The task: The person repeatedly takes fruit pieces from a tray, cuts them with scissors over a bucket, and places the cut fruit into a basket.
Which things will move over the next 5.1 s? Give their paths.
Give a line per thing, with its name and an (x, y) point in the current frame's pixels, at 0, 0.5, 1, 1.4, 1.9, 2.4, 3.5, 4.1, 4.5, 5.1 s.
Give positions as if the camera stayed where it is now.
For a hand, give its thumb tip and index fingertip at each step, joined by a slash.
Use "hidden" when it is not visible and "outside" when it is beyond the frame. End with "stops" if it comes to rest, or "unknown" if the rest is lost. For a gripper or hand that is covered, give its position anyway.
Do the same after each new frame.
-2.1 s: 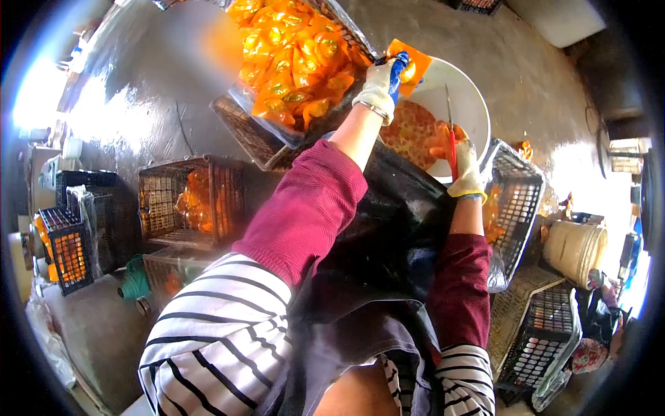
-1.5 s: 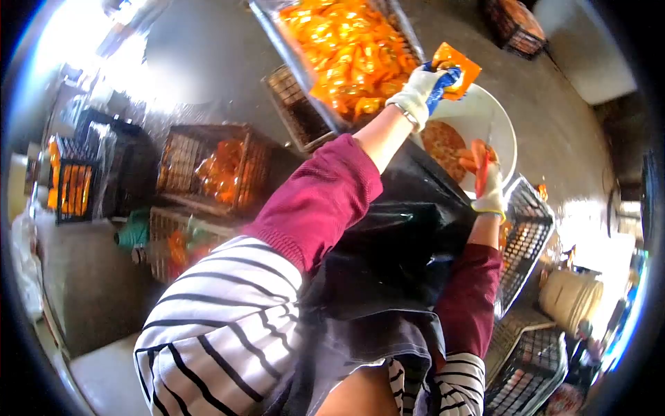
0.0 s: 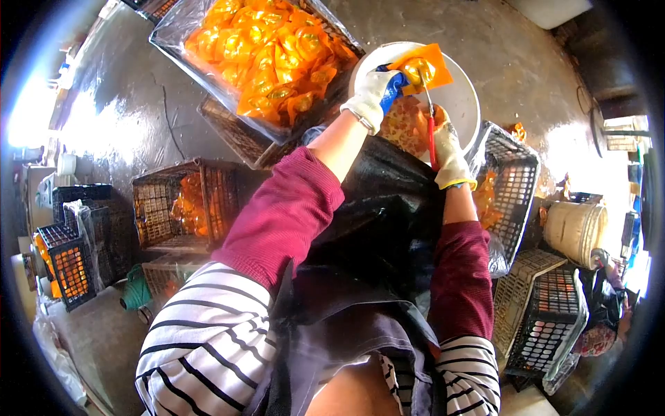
red-handled scissors: (431, 116) (431, 117) (431, 118) (430, 116) (441, 116) (440, 113) (455, 113) (430, 116) (413, 118) (436, 115)
orange plastic food packet: (422, 69) (427, 81) (419, 82) (424, 77) (431, 79) (433, 80) hidden hidden hidden hidden
orange plastic food packet: hidden hidden hidden hidden hidden hidden hidden (308, 50) (385, 76) (418, 60)
left hand: (403, 73)/(405, 62) (407, 91)/(405, 91) (398, 79)/(397, 75) (419, 75)/(416, 68) (419, 72)/(423, 67) (423, 82)/(415, 66) (303, 105)/(299, 86) (290, 45)/(298, 37) (384, 58)/(387, 52) (400, 51)/(409, 55)
right hand: (419, 113)/(420, 108) (415, 111)/(417, 106) (420, 113)/(417, 111) (419, 111)/(417, 111) (442, 115)/(430, 112) (434, 110)/(418, 115) (471, 99)/(447, 87) (427, 100)/(412, 97) (415, 115)/(404, 107) (431, 106)/(423, 111)

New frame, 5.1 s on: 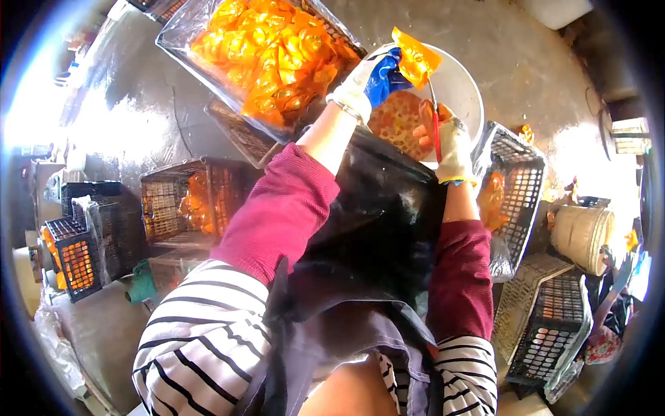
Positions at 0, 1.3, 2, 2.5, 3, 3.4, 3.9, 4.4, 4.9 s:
red-handled scissors: (435, 113) (432, 112) (428, 117) (427, 117) (431, 119) (426, 112) (481, 133) (469, 115) (450, 111)
orange plastic food packet: (416, 58) (416, 65) (417, 75) (416, 77) (417, 75) (414, 77) (527, 143) hidden hidden
left hand: (397, 50)/(408, 54) (405, 70)/(403, 53) (396, 73)/(391, 67) (410, 78)/(405, 67) (409, 75)/(412, 72) (403, 85)/(397, 84) (352, 49)/(356, 48) (327, 62)/(326, 69) (367, 32)/(379, 36)
right hand: (430, 105)/(423, 110) (422, 113)/(420, 107) (418, 112)/(416, 118) (421, 112)/(416, 113) (426, 111)/(422, 117) (421, 111)/(425, 114) (507, 125)/(482, 106) (488, 100)/(464, 88) (447, 106)/(432, 98)

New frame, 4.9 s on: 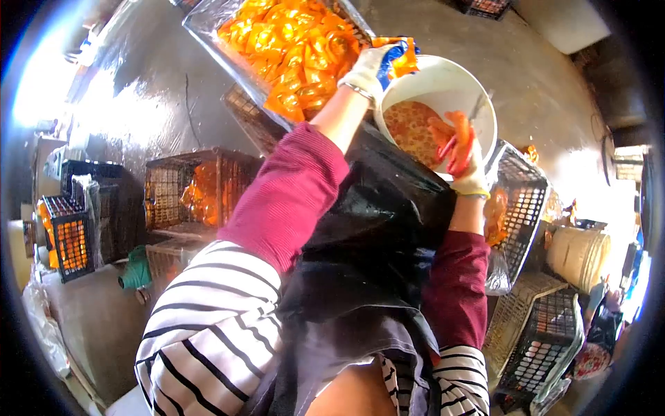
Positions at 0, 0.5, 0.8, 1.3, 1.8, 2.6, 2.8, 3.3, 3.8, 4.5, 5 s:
red-handled scissors: (469, 127) (475, 124) (466, 122) (446, 130) (454, 127) (449, 127) (448, 126) (451, 128) (451, 128) (497, 139) (483, 134)
orange plastic food packet: (400, 57) (400, 25) (393, 47) (446, 86) (449, 81) (448, 101) (443, 95) (448, 91) (450, 94) hidden hidden
left hand: (403, 43)/(412, 48) (407, 37)/(405, 31) (396, 38)/(395, 37) (434, 63)/(446, 67) (438, 87)/(435, 88) (427, 97)/(423, 97) (424, 83)/(419, 84) (437, 79)/(440, 82) (436, 87)/(428, 86) (368, 71)/(354, 65) (323, 55)/(335, 53)
right hand: (467, 122)/(452, 113) (474, 120)/(464, 112) (460, 117)/(450, 111) (433, 123)/(426, 119) (446, 123)/(444, 121) (438, 123)/(443, 120) (439, 129)/(445, 128) (445, 119)/(438, 122) (443, 125)/(441, 126) (516, 132)/(495, 113) (501, 120)/(481, 111)

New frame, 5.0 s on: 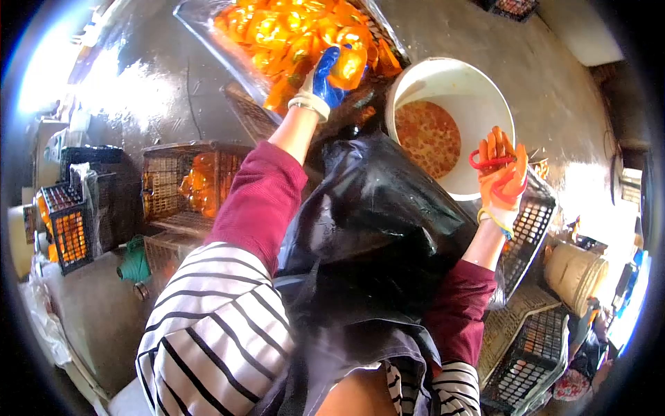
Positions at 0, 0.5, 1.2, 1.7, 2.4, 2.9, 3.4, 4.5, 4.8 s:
red-handled scissors: (503, 160) (501, 164) (501, 153) (527, 228) (514, 243) (515, 238) (517, 239) (522, 244) (524, 246)
orange plastic food packet: (349, 66) (377, 55) (433, 53) (541, 191) (526, 223) (517, 212) (519, 217) (525, 216) (519, 213)
left hand: (332, 51)/(346, 48) (374, 54)/(378, 35) (426, 25)/(431, 37) (552, 180)/(543, 179) (527, 220)/(521, 215) (509, 211)/(505, 208) (511, 214)/(508, 208) (533, 215)/(526, 214) (525, 213)/(519, 208)
right hand: (525, 149)/(504, 134) (517, 150)/(499, 138) (502, 153)/(489, 140) (525, 234)/(523, 215) (513, 236)/(509, 231) (517, 233)/(510, 229) (516, 236)/(509, 235) (526, 239)/(516, 231) (527, 241)/(515, 236)

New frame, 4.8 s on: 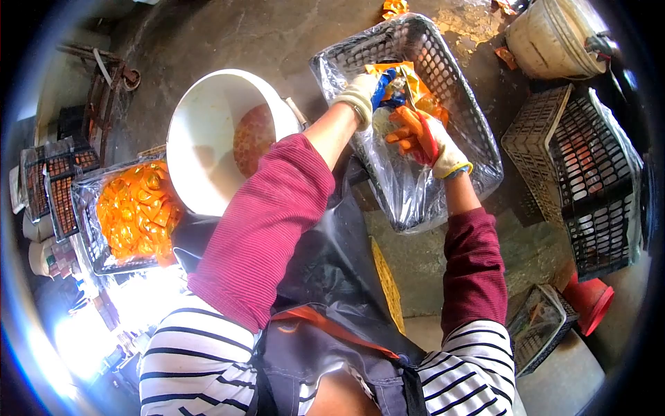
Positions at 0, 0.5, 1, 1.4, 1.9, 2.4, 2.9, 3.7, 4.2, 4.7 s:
red-handled scissors: (418, 114) (437, 144) (369, 96) (229, 140) (235, 135) (205, 149) (218, 161) (256, 130) (406, 130) (414, 126)
orange plastic food packet: (395, 82) (405, 103) hidden hidden hidden hidden hidden hidden hidden hidden
orange plastic food packet: hidden hidden hidden hidden (133, 203) (166, 151) (178, 137) (209, 106) (397, 87) (401, 94)
left hand: (395, 76)/(390, 79) (190, 91)/(206, 76) (132, 250)/(134, 244) (169, 188)/(151, 173) (122, 207)/(128, 194) (153, 151)/(152, 143) (173, 145)/(166, 132) (209, 124)/(220, 115) (381, 116)/(377, 111) (383, 95)/(379, 98)
right hand: (407, 108)/(396, 118) (427, 147)/(432, 150) (353, 91)/(342, 92) (211, 136)/(217, 129) (227, 136)/(231, 139) (198, 160)/(202, 150) (208, 172)/(212, 163) (234, 143)/(244, 131) (390, 130)/(389, 126) (398, 125)/(395, 126)

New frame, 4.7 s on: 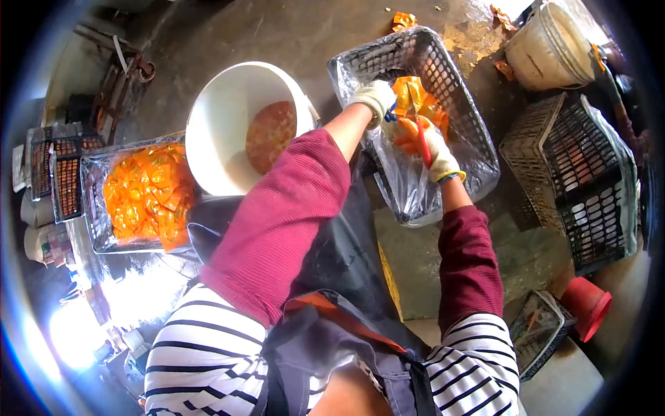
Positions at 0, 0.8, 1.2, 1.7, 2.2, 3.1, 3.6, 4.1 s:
red-handled scissors: (419, 122) (377, 94) (253, 120) (327, 130) (237, 136) (219, 164) (223, 152) (212, 148)
orange plastic food packet: (408, 95) (352, 57) (220, 98) (312, 95) hidden hidden hidden hidden
orange plastic food packet: hidden hidden hidden hidden hidden (187, 138) (200, 136) (190, 117)
left hand: (393, 95)/(389, 98) (342, 51)/(352, 48) (213, 103)/(219, 99) (142, 213)/(145, 209) (170, 175)/(159, 166) (164, 140)/(171, 130) (173, 134)/(185, 124) (181, 133)/(187, 115)
right hand: (405, 119)/(402, 122) (360, 91)/(357, 103) (238, 124)/(250, 130) (289, 109)/(281, 105) (222, 121)/(225, 129) (209, 170)/(212, 162) (212, 163)/(215, 156) (198, 147)/(205, 146)

